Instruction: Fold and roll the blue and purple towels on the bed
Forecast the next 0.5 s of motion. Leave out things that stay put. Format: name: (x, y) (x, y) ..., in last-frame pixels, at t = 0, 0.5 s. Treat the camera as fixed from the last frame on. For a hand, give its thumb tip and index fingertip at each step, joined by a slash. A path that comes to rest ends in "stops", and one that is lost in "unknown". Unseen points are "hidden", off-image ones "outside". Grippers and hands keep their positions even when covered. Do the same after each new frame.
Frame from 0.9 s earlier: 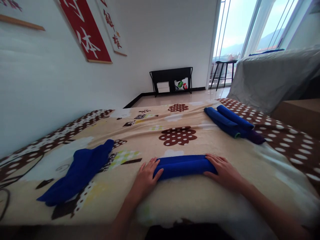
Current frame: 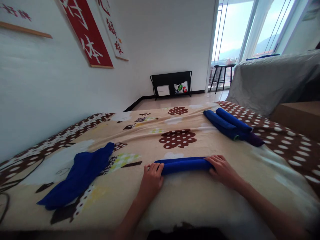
left hand: (158, 176)/(164, 167) (173, 172)/(174, 156)
right hand: (212, 168)/(205, 162) (198, 168)/(193, 154)

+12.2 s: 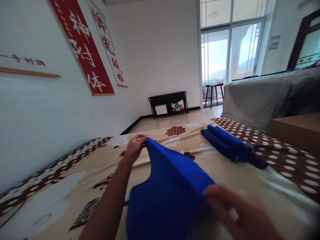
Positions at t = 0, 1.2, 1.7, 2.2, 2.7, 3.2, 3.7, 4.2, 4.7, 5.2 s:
blue towel with white tag: (167, 190) (160, 133) (157, 132) (167, 156) (173, 157) (185, 200) (185, 203) (187, 206) (187, 198) (189, 209)
left hand: (148, 135)/(149, 135) (99, 112)/(99, 110) (104, 112)/(103, 113) (130, 126)/(129, 131) (136, 179)/(136, 178) outside (180, 219)/(182, 203) (163, 220)/(170, 203) (167, 171)/(165, 164) (179, 171)/(179, 162)
right hand: (212, 202)/(201, 200) (211, 77)/(204, 84) (191, 87)/(202, 93) (191, 111)/(195, 115) (211, 155)/(213, 157) (246, 236)/(245, 239) (206, 224)/(197, 207) (215, 216)/(204, 195) (195, 167)/(194, 158) (183, 171)/(183, 162)

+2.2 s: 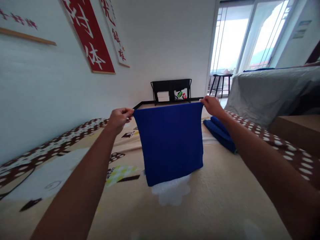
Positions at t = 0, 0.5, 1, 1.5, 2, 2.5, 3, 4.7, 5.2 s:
blue towel with white tag: (171, 141) (177, 143) (185, 181) (184, 184) (186, 186) (184, 179) (186, 188) (185, 180) (184, 181)
left hand: (135, 108)/(133, 112) (141, 159)/(140, 158) (141, 228)/(146, 229) (179, 196)/(181, 183) (163, 195)/(171, 182) (168, 156)/(165, 149) (179, 156)/(179, 149) (145, 219)/(147, 213) (148, 228)/(151, 219)
right hand: (201, 98)/(203, 104) (216, 144)/(217, 147) (236, 214)/(234, 216) (203, 202)/(196, 188) (211, 197)/(203, 178) (195, 154)/(194, 146) (183, 157)/(183, 149) (231, 211)/(226, 204) (238, 226)/(229, 210)

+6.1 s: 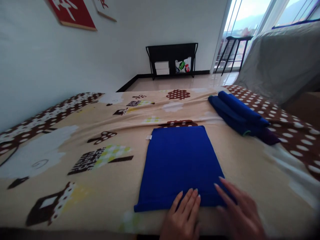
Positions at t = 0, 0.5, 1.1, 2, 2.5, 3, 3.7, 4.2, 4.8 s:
blue towel with white tag: (182, 165) (182, 163) (183, 161) (181, 160) (181, 159) (180, 159) (179, 159) (180, 158) (180, 155)
left hand: (202, 222)/(201, 199) (141, 217)/(154, 202) (135, 197)/(138, 194) (179, 199)/(184, 182) (181, 189)/(186, 173) (144, 193)/(155, 185) (174, 187)/(179, 175) (177, 183)/(181, 168) (145, 182)/(155, 175)
right hand: (222, 209)/(217, 190) (236, 219)/(224, 202) (232, 194)/(230, 192) (195, 198)/(188, 181) (193, 192)/(189, 172) (225, 189)/(214, 180) (192, 192)/(184, 176) (190, 190)/(186, 169) (221, 175)/(210, 170)

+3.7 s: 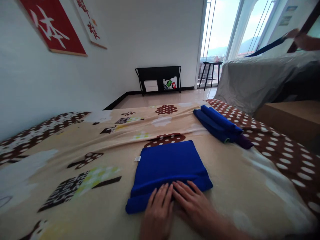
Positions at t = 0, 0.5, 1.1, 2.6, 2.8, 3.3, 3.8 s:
blue towel with white tag: (169, 173) (170, 172) (170, 169) (170, 175) (172, 177) (170, 184) (173, 193)
left hand: (165, 204)/(170, 191) (168, 199)/(171, 182) (135, 204)/(146, 194) (166, 195)/(168, 180) (141, 195)/(140, 183) (135, 208)/(145, 197) (131, 195)/(136, 189)
right hand: (183, 207)/(174, 191) (181, 205)/(176, 183) (209, 185)/(199, 181) (181, 196)/(179, 177) (206, 184)/(203, 169) (208, 192)/(198, 187) (204, 171)/(201, 167)

